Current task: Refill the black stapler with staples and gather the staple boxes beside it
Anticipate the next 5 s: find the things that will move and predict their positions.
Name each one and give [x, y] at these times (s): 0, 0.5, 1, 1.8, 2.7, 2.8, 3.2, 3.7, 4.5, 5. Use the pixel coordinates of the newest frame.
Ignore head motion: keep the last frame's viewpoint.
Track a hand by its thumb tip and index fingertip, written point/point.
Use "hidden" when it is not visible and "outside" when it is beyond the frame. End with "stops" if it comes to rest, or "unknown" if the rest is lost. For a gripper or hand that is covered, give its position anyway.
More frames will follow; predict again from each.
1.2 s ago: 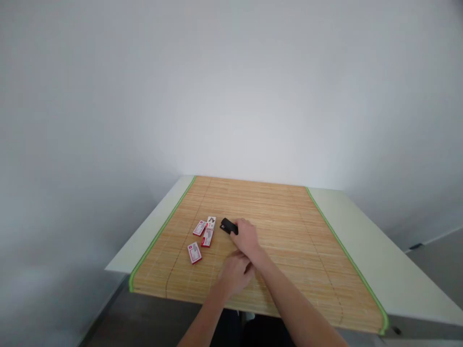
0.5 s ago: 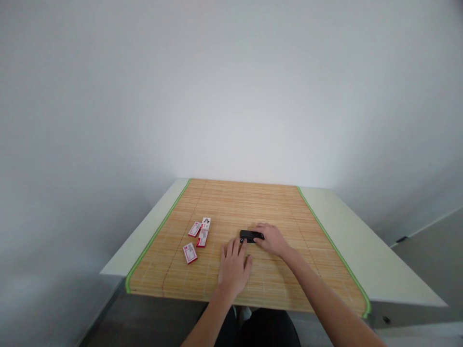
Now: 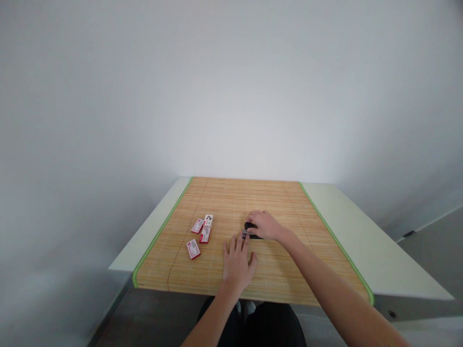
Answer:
black stapler: [252, 231] [266, 232] stops
red and white staple box: [205, 234] [205, 234] [205, 234] [235, 250] [256, 254] [255, 253] [258, 253] [250, 254] [254, 254] [258, 253]
left hand: [253, 254]/[252, 235] [253, 254]/[252, 234] [249, 251]/[250, 234] [232, 257]/[233, 246] [251, 262]/[249, 249] [251, 261]/[249, 249] [247, 261]/[245, 250] stops
right hand: [250, 231]/[249, 227] [290, 231]/[287, 226] [293, 242]/[296, 231] [296, 247]/[294, 243] [265, 260]/[265, 247] [265, 260]/[263, 249] [272, 260]/[269, 250] [251, 255]/[250, 252] [263, 250]/[259, 247] [272, 258]/[269, 246]

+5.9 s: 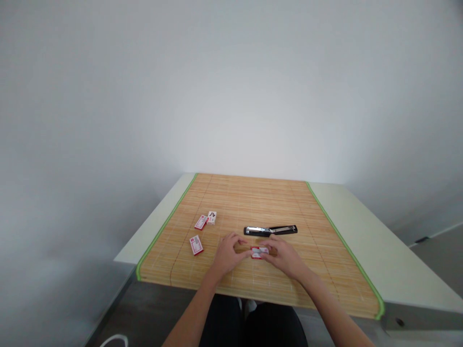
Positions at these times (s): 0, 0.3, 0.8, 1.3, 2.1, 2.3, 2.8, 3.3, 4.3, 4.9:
black stapler: [270, 230] [270, 230] [266, 232] [268, 233] [271, 232] [265, 232] [255, 231] [272, 238] [273, 241] [268, 243]
red and white staple box: [260, 253] [259, 252] [259, 252] [259, 252] [259, 252] [259, 252] [259, 252] [259, 252] [251, 245] [261, 248]
strip of metal staples: hidden [259, 244] [252, 233] [253, 233] [255, 232] [255, 232] hidden hidden hidden hidden
left hand: [252, 253]/[248, 243] [249, 240]/[247, 226] [251, 240]/[251, 231] [251, 240]/[250, 231] [251, 241]/[251, 231] [251, 240]/[251, 231] [251, 240]/[252, 229] [246, 237]/[250, 226] [254, 258]/[253, 237] [262, 263]/[261, 243]
right hand: [263, 254]/[261, 247] [259, 250]/[258, 249] [256, 233]/[256, 232] [261, 236]/[262, 236] [293, 231]/[289, 222] [276, 225]/[274, 217] [255, 236]/[249, 228] [273, 237]/[271, 229] [277, 240]/[277, 232] [271, 245]/[271, 235]

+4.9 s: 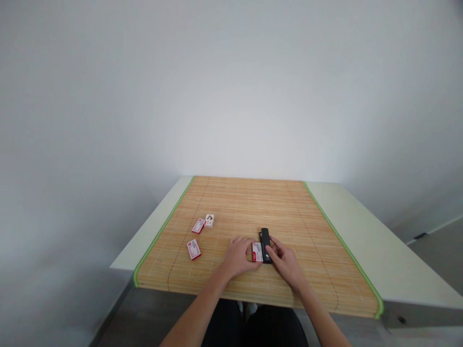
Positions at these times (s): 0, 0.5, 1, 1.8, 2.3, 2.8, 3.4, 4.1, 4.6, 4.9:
red and white staple box: [194, 250] [194, 250] [242, 243] [264, 249] [269, 255] stops
red and white staple box: [198, 226] [198, 226] [198, 226] [198, 226] [200, 226] [204, 236] [253, 244] [260, 248] stops
small white printed staple box: [209, 221] [209, 221] [209, 221] [209, 221] [209, 221] [209, 221] [209, 221] [209, 221] [215, 222] [240, 229]
left hand: [261, 266]/[259, 245] [224, 255]/[219, 234] [241, 254]/[239, 232] [255, 260]/[250, 231] [197, 237]/[200, 220] [207, 244]/[204, 238] [253, 257]/[253, 236] [264, 264]/[259, 236] [212, 218]/[209, 213] [241, 225]/[240, 222]
right hand: [269, 248]/[269, 237] [280, 242]/[278, 232] [277, 243]/[274, 234] [275, 245]/[275, 233] unknown

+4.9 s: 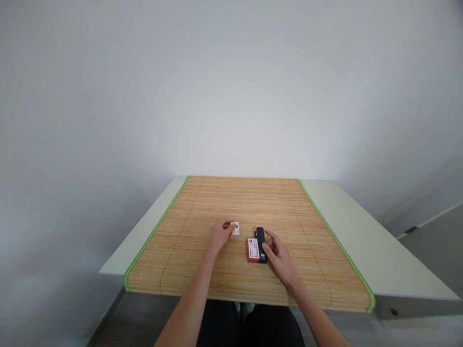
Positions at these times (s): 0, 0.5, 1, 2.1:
black stapler: [261, 245] [261, 245] [260, 245] [308, 242]
red and white staple box: [253, 260] [253, 260] hidden [302, 251]
red and white staple box: [253, 249] [253, 249] [255, 249] [302, 245]
small white printed staple box: [234, 228] [248, 233] [250, 233] [295, 230]
left hand: [234, 224]/[234, 222] [243, 229]/[244, 225] [251, 242]/[248, 233] [299, 249]/[293, 227]
right hand: [265, 244]/[266, 232] [260, 258]/[267, 236] [260, 264]/[262, 240] [307, 258]/[305, 240]

